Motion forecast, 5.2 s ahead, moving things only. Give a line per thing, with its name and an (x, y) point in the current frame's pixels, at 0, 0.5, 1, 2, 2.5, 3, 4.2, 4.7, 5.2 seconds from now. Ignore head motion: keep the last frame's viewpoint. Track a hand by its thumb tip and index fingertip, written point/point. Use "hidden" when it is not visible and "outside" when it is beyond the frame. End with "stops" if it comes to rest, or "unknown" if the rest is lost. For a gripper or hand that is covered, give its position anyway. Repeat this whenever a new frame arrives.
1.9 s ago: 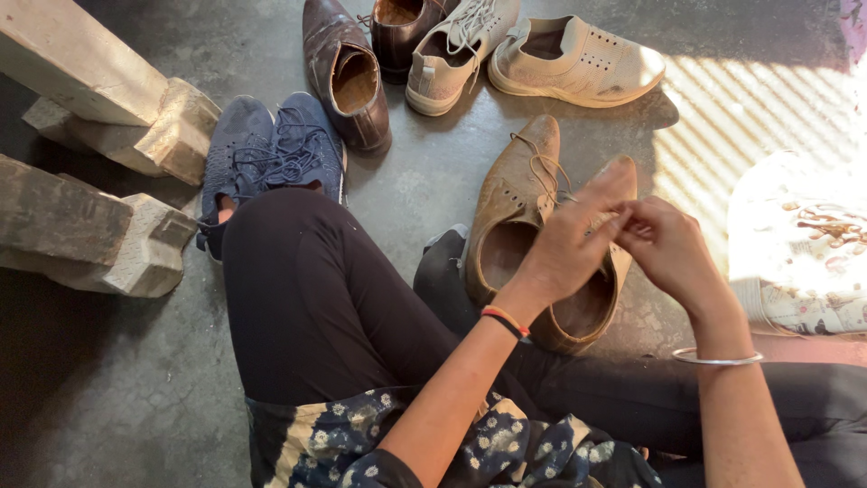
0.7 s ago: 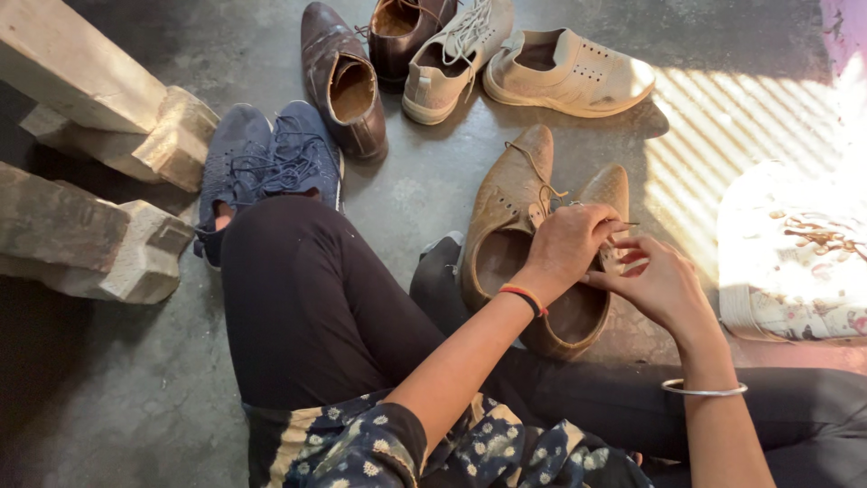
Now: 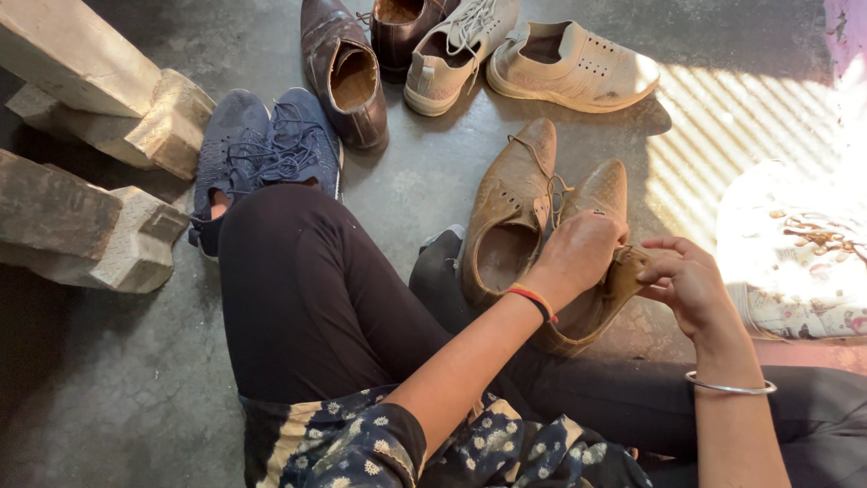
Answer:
thin tan shoelace: (620, 249) (619, 255) (629, 249) (618, 245) (660, 250) (671, 262) (638, 243) (635, 239) (637, 236)
left hand: (613, 240)/(616, 241) (607, 247)/(614, 250) (606, 248)/(607, 248) (611, 237)/(615, 233) (558, 236)/(559, 215) (566, 213)/(556, 208) (537, 132)/(526, 163) (532, 117)/(528, 146) (536, 122)/(535, 152)
right hand: (645, 268)/(641, 244) (644, 270)/(647, 244) (643, 268)/(644, 243) (638, 250)/(629, 247) outside/(846, 232) outside/(865, 224) (693, 240)/(687, 256) (685, 234)/(686, 238) (686, 223)/(690, 225)

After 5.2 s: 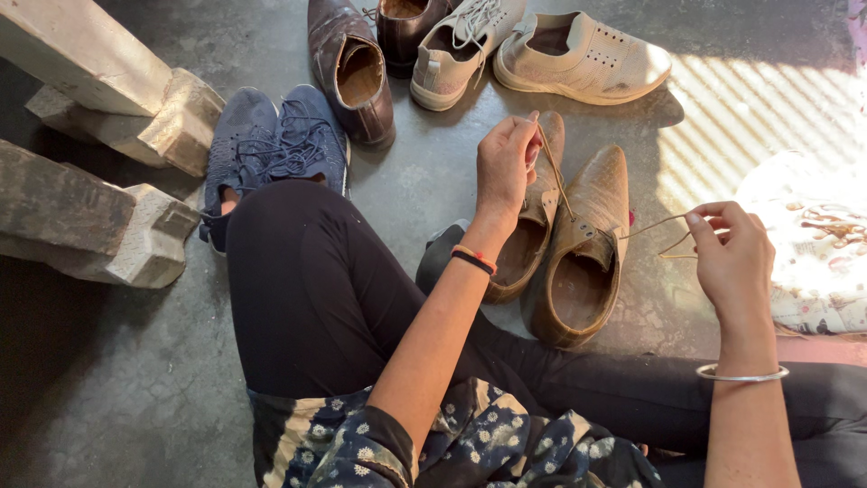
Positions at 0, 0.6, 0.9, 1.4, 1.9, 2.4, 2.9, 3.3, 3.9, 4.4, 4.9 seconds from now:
thin tan shoelace: (639, 230) (654, 218) (678, 213) (654, 175) (635, 202) (657, 210) (648, 208) (599, 230) (587, 220) (599, 223) (595, 223)
left hand: (534, 117)/(534, 147) (622, 208)/(625, 150) (649, 244)/(644, 240) (652, 171)/(662, 157) (599, 252)/(590, 210) (606, 252)/(607, 199) (638, 211)/(621, 201) (619, 212)/(598, 194) (557, 249)/(557, 222) (573, 249)/(562, 218) (583, 240)/(566, 213)
right hand: (690, 217)/(695, 218) (738, 184)/(738, 181) (810, 192)/(800, 199) (654, 219)/(671, 181) (627, 232)/(623, 228) (709, 217)/(700, 203) (681, 203)/(695, 202) (628, 216)/(626, 191) (590, 208)/(579, 195) (610, 203)/(601, 190) (609, 201)/(594, 200)

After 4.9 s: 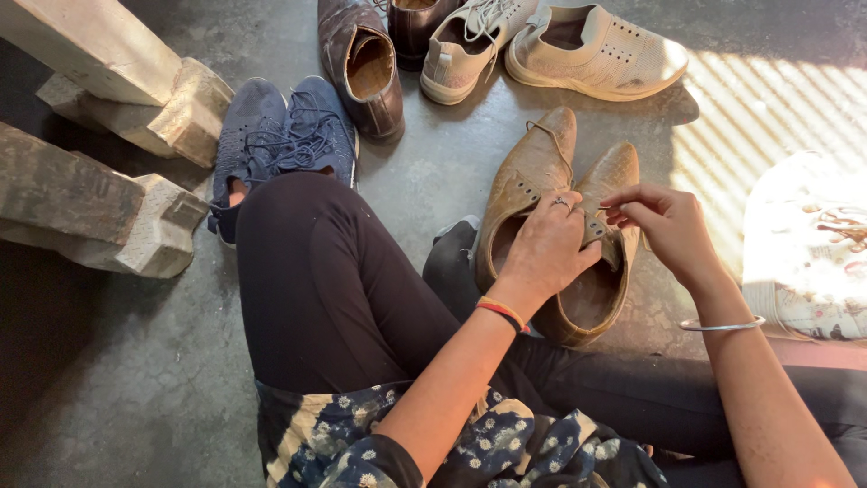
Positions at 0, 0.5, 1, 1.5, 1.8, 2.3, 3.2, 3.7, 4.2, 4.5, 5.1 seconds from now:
thin tan shoelace: (608, 225) (616, 230) (616, 231) (587, 218) (583, 217) (668, 212) (609, 205) (569, 210) (631, 210) (681, 223) (674, 212)
left hand: (596, 244)/(578, 215) (594, 242)/(582, 218) (593, 238)/(579, 223) (579, 224)/(579, 213) (579, 216)/(579, 220) (587, 206)/(581, 212) (581, 204)/(572, 196) (443, 98)/(451, 103) (614, 205)/(602, 192) (621, 238)/(592, 227) (592, 199)/(580, 201)
right hand: (623, 204)/(608, 202) (607, 221)/(593, 209) (606, 219)/(600, 210) (596, 220)/(600, 215) (592, 221)/(595, 216) (596, 220)/(597, 212) (610, 214)/(628, 185) (666, 198)/(672, 184) (664, 178)/(659, 182) (763, 182)/(780, 124) (774, 151)/(750, 160)

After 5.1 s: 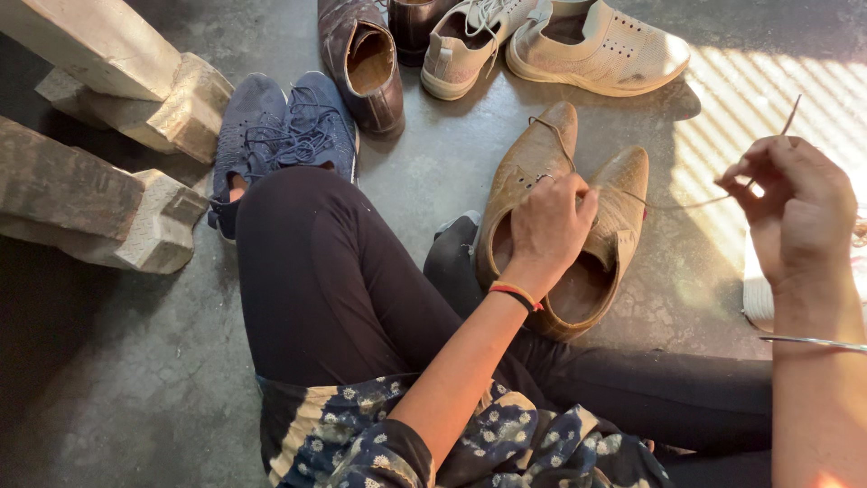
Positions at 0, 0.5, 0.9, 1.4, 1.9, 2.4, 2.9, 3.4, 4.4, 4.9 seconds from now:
thin tan shoelace: (677, 207) (656, 207) (630, 203) (605, 195) (600, 192) (601, 191) (606, 189) (606, 190) (640, 235) (661, 242)
left hand: (595, 194)/(583, 197) (660, 221)/(670, 178) (634, 189)/(639, 175) (621, 225)/(619, 223) (621, 232)/(624, 229) (627, 227)/(623, 226) (619, 245)/(610, 223) (620, 249)/(610, 226) (615, 228)/(607, 219) (523, 88)/(538, 73)
right hand: (778, 146)/(754, 155) (657, 208)/(648, 198) (617, 242)/(643, 240) (646, 248)/(638, 233) (649, 252)/(637, 231) (648, 250)/(637, 234) (648, 249)/(637, 233) (646, 246)/(636, 232) (667, 228)/(657, 235) outside

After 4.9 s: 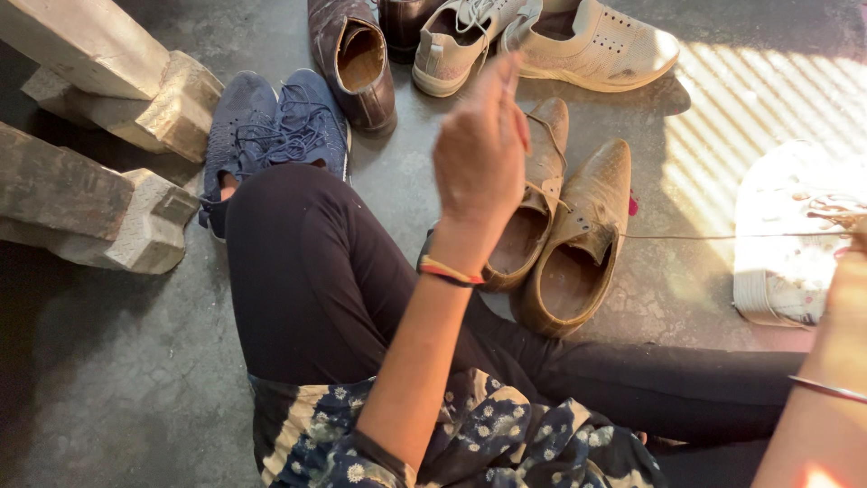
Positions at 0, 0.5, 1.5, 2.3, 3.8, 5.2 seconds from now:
thin tan shoelace: (650, 237) (659, 232) (598, 218) (579, 216) (578, 214) (551, 196)
left hand: (509, 85)/(524, 71) (552, 68)/(575, 13) (595, 256)/(563, 213) (578, 227)/(558, 206) (571, 210)/(567, 200) (408, 111)/(410, 112)

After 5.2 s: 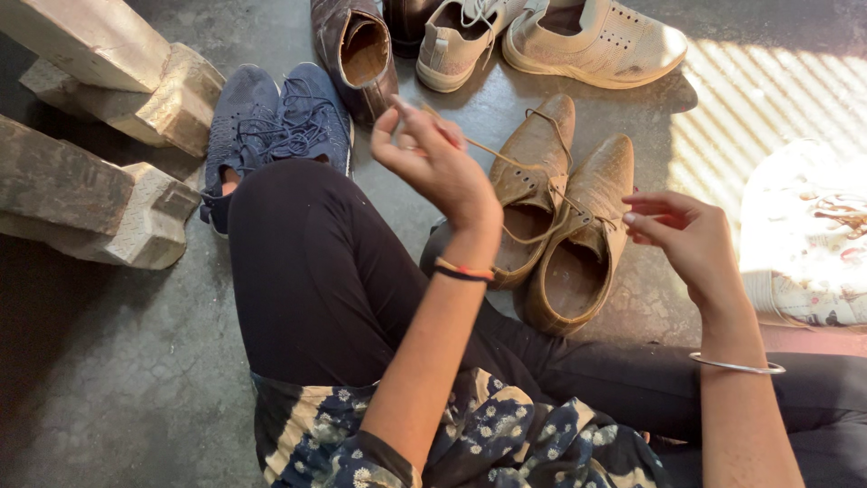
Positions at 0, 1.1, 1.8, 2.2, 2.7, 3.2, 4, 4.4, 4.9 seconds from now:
thin tan shoelace: (558, 194) (540, 224) stops
left hand: (412, 105)/(413, 106) (610, 202)/(609, 144) (630, 220)/(621, 143) (634, 222)/(641, 142) (632, 221)/(619, 218) (629, 228)/(621, 219) (628, 222)/(621, 217) (631, 224)/(621, 216) (624, 217)/(619, 207)
right hand: (630, 219)/(627, 200) (630, 232)/(627, 203) (646, 236)/(640, 217) (639, 232)/(631, 228) (647, 230)/(639, 227) (656, 237)/(660, 222) (659, 239)/(667, 220) (657, 235)/(664, 218) (653, 236)/(646, 236)

